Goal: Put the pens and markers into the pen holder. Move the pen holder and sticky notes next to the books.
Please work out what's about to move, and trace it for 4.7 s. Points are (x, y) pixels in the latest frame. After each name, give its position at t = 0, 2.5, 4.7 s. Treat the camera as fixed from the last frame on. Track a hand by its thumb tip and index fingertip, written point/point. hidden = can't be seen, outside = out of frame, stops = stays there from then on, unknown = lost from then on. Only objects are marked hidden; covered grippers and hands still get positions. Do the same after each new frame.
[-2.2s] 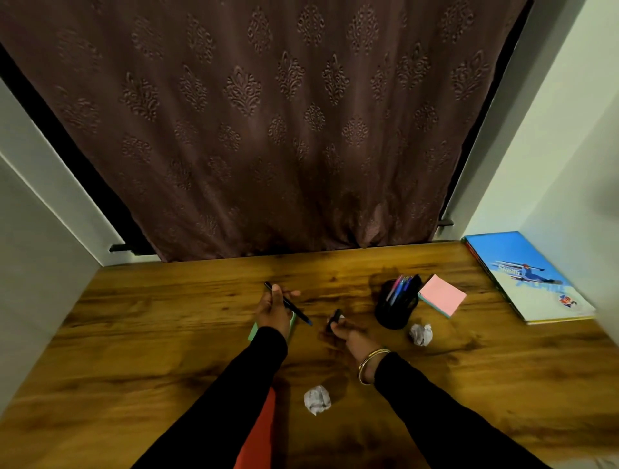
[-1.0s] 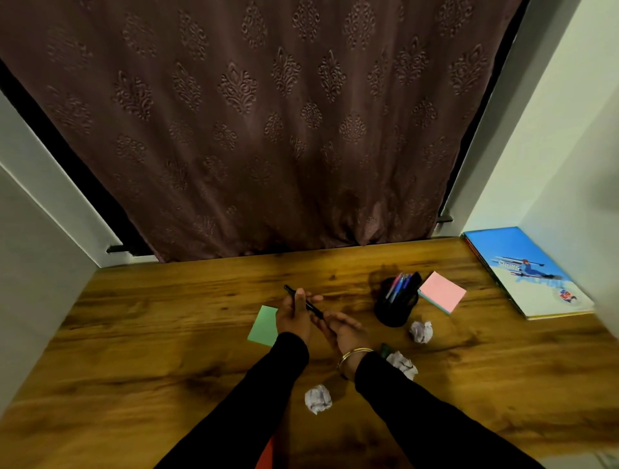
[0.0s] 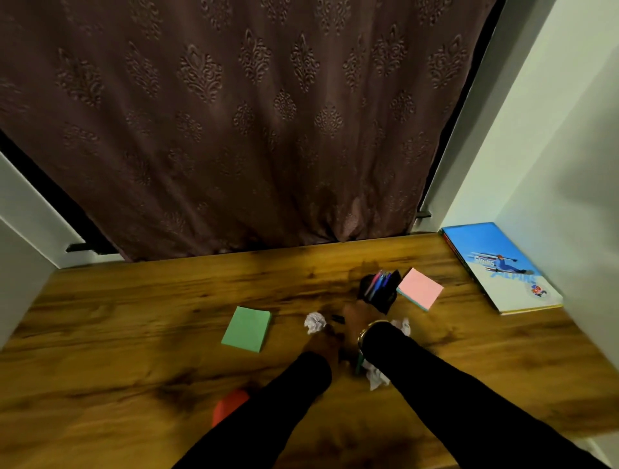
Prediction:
black mesh pen holder: (377, 292) (400, 278) hidden
left hand: (345, 358)/(336, 334) (395, 300)/(380, 265) (324, 316)/(314, 300)
right hand: (347, 327)/(348, 317) (385, 298)/(397, 279) (394, 304)/(409, 289)

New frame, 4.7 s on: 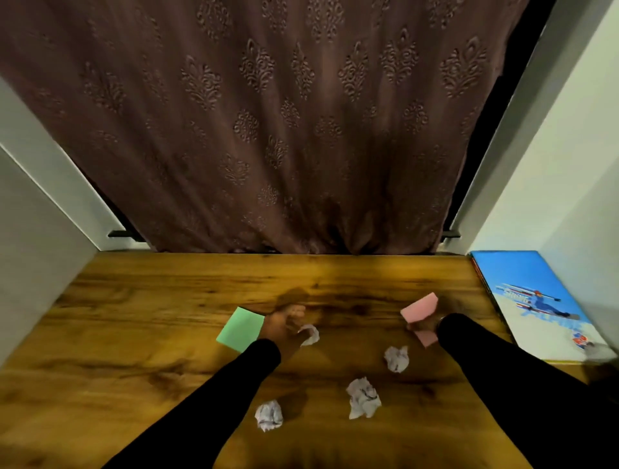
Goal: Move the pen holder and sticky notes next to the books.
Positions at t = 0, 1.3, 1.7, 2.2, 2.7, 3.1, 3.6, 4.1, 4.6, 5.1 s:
pink sticky note pad: (422, 313) (560, 310) (577, 321) (577, 321) (577, 321) (577, 321) (577, 321) hidden hidden hidden
green sticky note pad: (241, 330) (241, 330) (241, 330) (253, 318) (250, 327) (329, 288) (494, 296) (553, 315) (562, 309) (580, 320)
left hand: (314, 331)/(307, 313) (440, 339)/(439, 320) (434, 332)/(429, 307) (267, 322)/(237, 295) (245, 338)/(227, 312) (312, 291)/(309, 284) (476, 297)/(468, 291) (554, 316)/(545, 315) (554, 310)/(536, 309) (508, 289)/(493, 275)
right hand: (392, 330)/(416, 315) (552, 319)/(568, 320) (476, 298)/(485, 292) (275, 317)/(284, 298) (250, 326)/(263, 303) (328, 283)/(335, 269) (514, 293)/(511, 288) (569, 315)/(575, 309) (554, 324)/(563, 320) (511, 298)/(539, 279)

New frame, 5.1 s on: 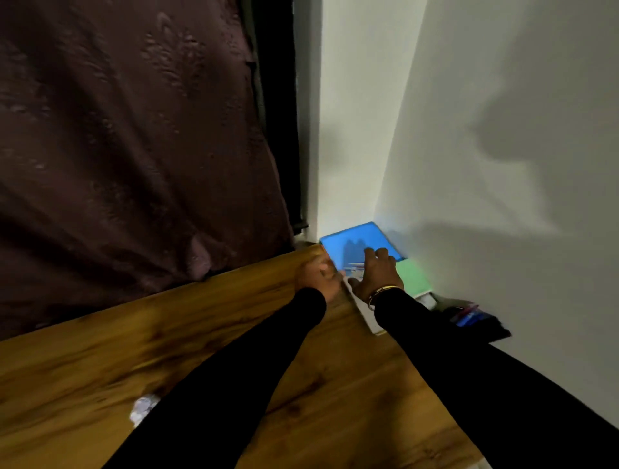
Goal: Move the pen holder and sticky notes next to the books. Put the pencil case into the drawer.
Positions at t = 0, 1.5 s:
left hand: (344, 274)/(332, 263) outside
right hand: (349, 281)/(368, 254) outside

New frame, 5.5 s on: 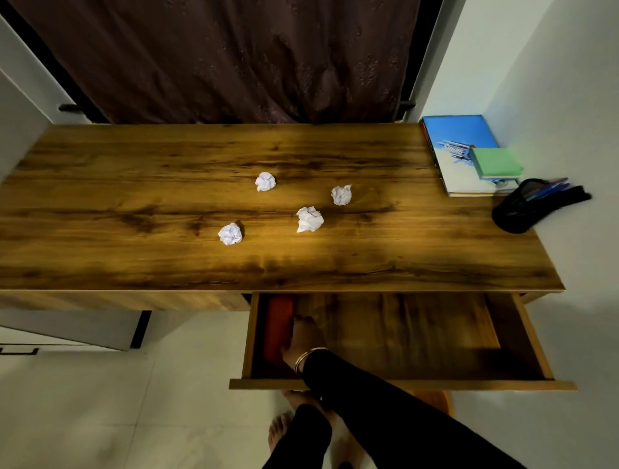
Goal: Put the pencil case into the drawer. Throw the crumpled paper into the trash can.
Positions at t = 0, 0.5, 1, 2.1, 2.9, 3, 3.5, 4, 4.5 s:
red pencil case: (278, 329) (280, 313) hidden hidden hidden hidden hidden hidden hidden
wooden drawer: hidden hidden (381, 309) (377, 291) stops
crumpled paper ball: (265, 181) (265, 181) (265, 181) (265, 181) (275, 173) (282, 178) (323, 200) (447, 289) (422, 389)
large crumpled paper ball: (309, 219) (309, 219) (309, 219) (298, 224) (316, 196) (317, 200) (354, 205) (494, 313) (470, 429)
crumpled paper ball: (230, 233) (230, 233) (230, 233) (237, 228) hidden hidden hidden hidden (422, 413)
right hand: (281, 348)/(291, 325) (323, 260)/(328, 260) (349, 254)/(353, 252) (295, 227)/(298, 211) (311, 204)/(319, 180) (313, 207)/(319, 181) (336, 202)/(362, 198) (480, 302)/(508, 308) (462, 408)/(459, 423)

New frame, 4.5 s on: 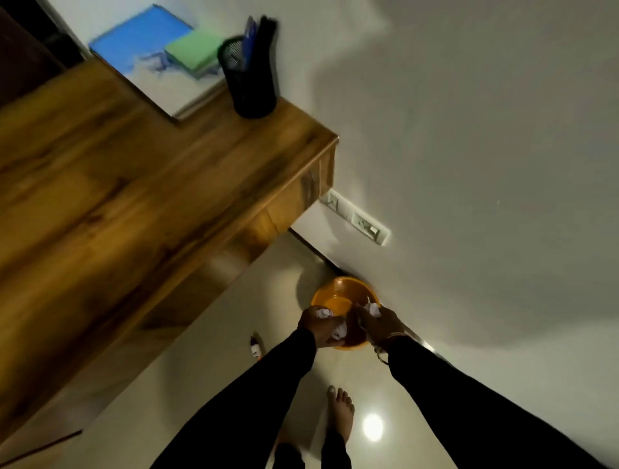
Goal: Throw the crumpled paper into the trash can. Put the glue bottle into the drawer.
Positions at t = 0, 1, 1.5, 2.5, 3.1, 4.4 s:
wooden drawer: (247, 250) (247, 250) (247, 250) (247, 250) (247, 250) (232, 269)
glue bottle with blue cap: (255, 348) (255, 348) (255, 348) (255, 348) (254, 361) (156, 351)
left hand: (348, 320)/(336, 317) (292, 339)/(276, 344) (214, 413)/(194, 416) (243, 408)/(228, 400) (229, 407)/(214, 402) (44, 434)/(101, 384)
right hand: (354, 304)/(365, 312) (330, 335)/(342, 335) (260, 398)/(278, 388) (247, 378)/(262, 365) (249, 378)/(256, 367) (131, 420)/(136, 376)

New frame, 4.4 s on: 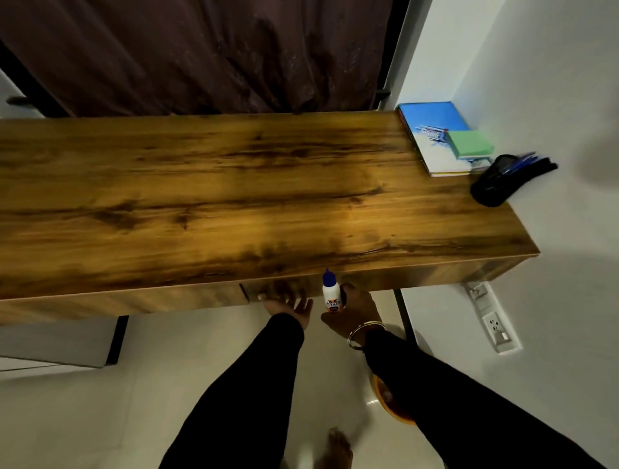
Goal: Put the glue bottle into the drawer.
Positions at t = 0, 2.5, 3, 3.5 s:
glue bottle with blue cap: (332, 293) hidden (484, 305) (484, 305)

